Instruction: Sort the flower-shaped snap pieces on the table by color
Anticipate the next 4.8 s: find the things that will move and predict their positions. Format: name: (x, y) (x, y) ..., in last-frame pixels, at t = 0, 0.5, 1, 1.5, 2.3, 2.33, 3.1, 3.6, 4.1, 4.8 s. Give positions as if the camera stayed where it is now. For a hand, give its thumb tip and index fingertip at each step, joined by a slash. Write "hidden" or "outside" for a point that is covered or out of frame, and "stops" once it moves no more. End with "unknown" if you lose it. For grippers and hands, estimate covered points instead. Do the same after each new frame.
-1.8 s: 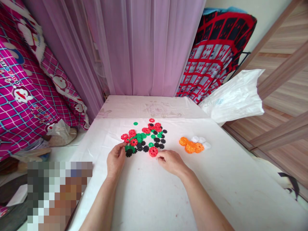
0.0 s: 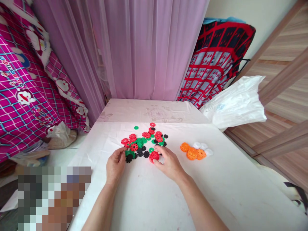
red flower snap piece: (159, 134) (159, 134) (159, 134) (159, 134) (157, 134) (157, 134) (156, 156) stops
right hand: (157, 159)/(153, 148) (157, 160)/(152, 149) (158, 160)/(151, 149) (158, 159)/(152, 149) (157, 136)/(159, 135) (157, 136)/(159, 135) (159, 160)/(157, 155) (158, 160)/(155, 155) (164, 146)/(161, 144) (161, 142)/(161, 138)

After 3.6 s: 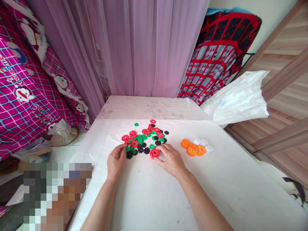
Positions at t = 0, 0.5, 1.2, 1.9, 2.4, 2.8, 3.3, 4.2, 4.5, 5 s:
red flower snap piece: (160, 135) (160, 135) (161, 136) (156, 152) (155, 153) (155, 153) (155, 153) hidden hidden hidden
red flower snap piece: (157, 130) (157, 130) (157, 130) (157, 130) (157, 130) (157, 130) (157, 129) (157, 153) stops
right hand: (158, 156)/(156, 151) (164, 142)/(161, 141) (161, 139)/(161, 134) (160, 156)/(155, 149) (162, 153)/(157, 147) (162, 136)/(158, 133) (156, 130)/(157, 126) (158, 155)/(155, 152) (164, 153)/(160, 152) (166, 157)/(160, 159)

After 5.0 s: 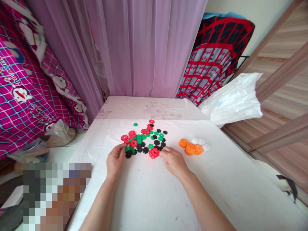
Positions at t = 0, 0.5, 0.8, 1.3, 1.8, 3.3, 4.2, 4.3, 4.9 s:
stack of red snap pieces: (154, 153) (154, 153) (154, 153) (154, 152) (171, 152) (176, 150) (182, 147) stops
left hand: (123, 148)/(125, 145) (123, 148)/(126, 145) (123, 148)/(126, 145) (123, 148)/(126, 145) (138, 153)/(142, 150) (171, 152)/(171, 151) (176, 151)/(175, 150) stops
right hand: (165, 156)/(159, 158) (166, 158)/(160, 153) (155, 160)/(159, 145) (154, 155)/(159, 141) (169, 154)/(174, 142) (181, 159)/(176, 158) (183, 155)/(179, 155) stops

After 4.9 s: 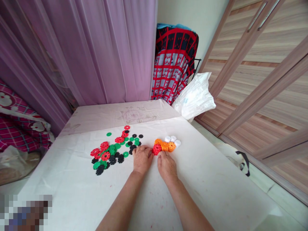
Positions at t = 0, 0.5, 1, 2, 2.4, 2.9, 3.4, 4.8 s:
pile of red, green and black snap pieces: (115, 151) (115, 151) (115, 151) (115, 151) (115, 151) (116, 151) (117, 154) (122, 158)
left hand: (151, 153)/(153, 151) (132, 162)/(135, 160) (104, 173)/(108, 171) (103, 173)/(106, 170) (102, 174)/(105, 170) (102, 162)/(95, 155) (109, 153)/(102, 145) (120, 178)/(120, 160)
right hand: (161, 156)/(158, 157) (152, 165)/(149, 166) (142, 166)/(138, 163) (146, 165)/(148, 156) (143, 168)/(142, 162) (132, 146)/(136, 137) (126, 142)/(126, 134) (131, 163)/(130, 153)

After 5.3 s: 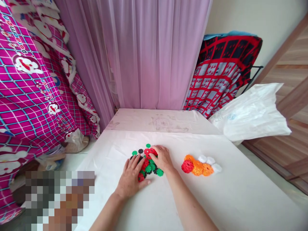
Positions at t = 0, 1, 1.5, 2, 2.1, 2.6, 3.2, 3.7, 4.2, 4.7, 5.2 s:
pile of red, green and black snap pieces: (148, 162) (143, 165) stops
red flower snap piece: hidden (145, 155) (163, 160) (166, 162) (166, 162) hidden hidden hidden hidden hidden hidden
red flower snap piece: hidden hidden (159, 162) (159, 162) (159, 162) (160, 162) (168, 161) (167, 163) (163, 163) (164, 164) (157, 164)
left hand: (148, 179)/(145, 158) (143, 171)/(144, 158) (142, 169)/(144, 159) (140, 167)/(144, 159) (138, 166)/(143, 158) (139, 167)/(144, 158) (140, 166)/(144, 158) (140, 166)/(144, 158) (140, 167)/(142, 159) (141, 171)/(142, 160) (141, 171)/(142, 160)
right hand: (151, 153)/(150, 148) (145, 154)/(143, 152) (165, 156)/(164, 156) (169, 159)/(167, 159) (170, 160)/(167, 159) (160, 164)/(159, 160) (167, 162)/(169, 155) (167, 164)/(166, 158) (164, 166)/(161, 161) (163, 165)/(161, 160) (155, 165)/(155, 160)

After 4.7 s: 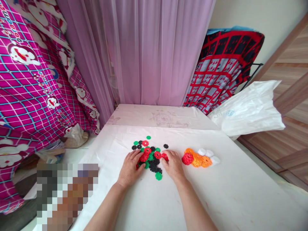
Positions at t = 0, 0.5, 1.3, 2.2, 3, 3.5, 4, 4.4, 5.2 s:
red flower snap piece: (157, 155) (157, 155) (165, 153) (165, 156) hidden hidden hidden hidden hidden
red flower snap piece: hidden hidden (147, 151) (147, 151) (147, 151) (164, 151) (166, 155) stops
left hand: (143, 163)/(143, 153) (143, 164)/(144, 153) (143, 164)/(144, 153) (129, 154)/(130, 148) (130, 154)/(134, 150) (124, 152)/(127, 147) stops
right hand: (164, 158)/(161, 154) (156, 157)/(156, 153) (164, 155)/(165, 149) (165, 157)/(164, 151) (147, 153)/(145, 149) (163, 153)/(163, 149) (167, 158)/(166, 155) (166, 158)/(165, 155) (141, 164)/(142, 157)

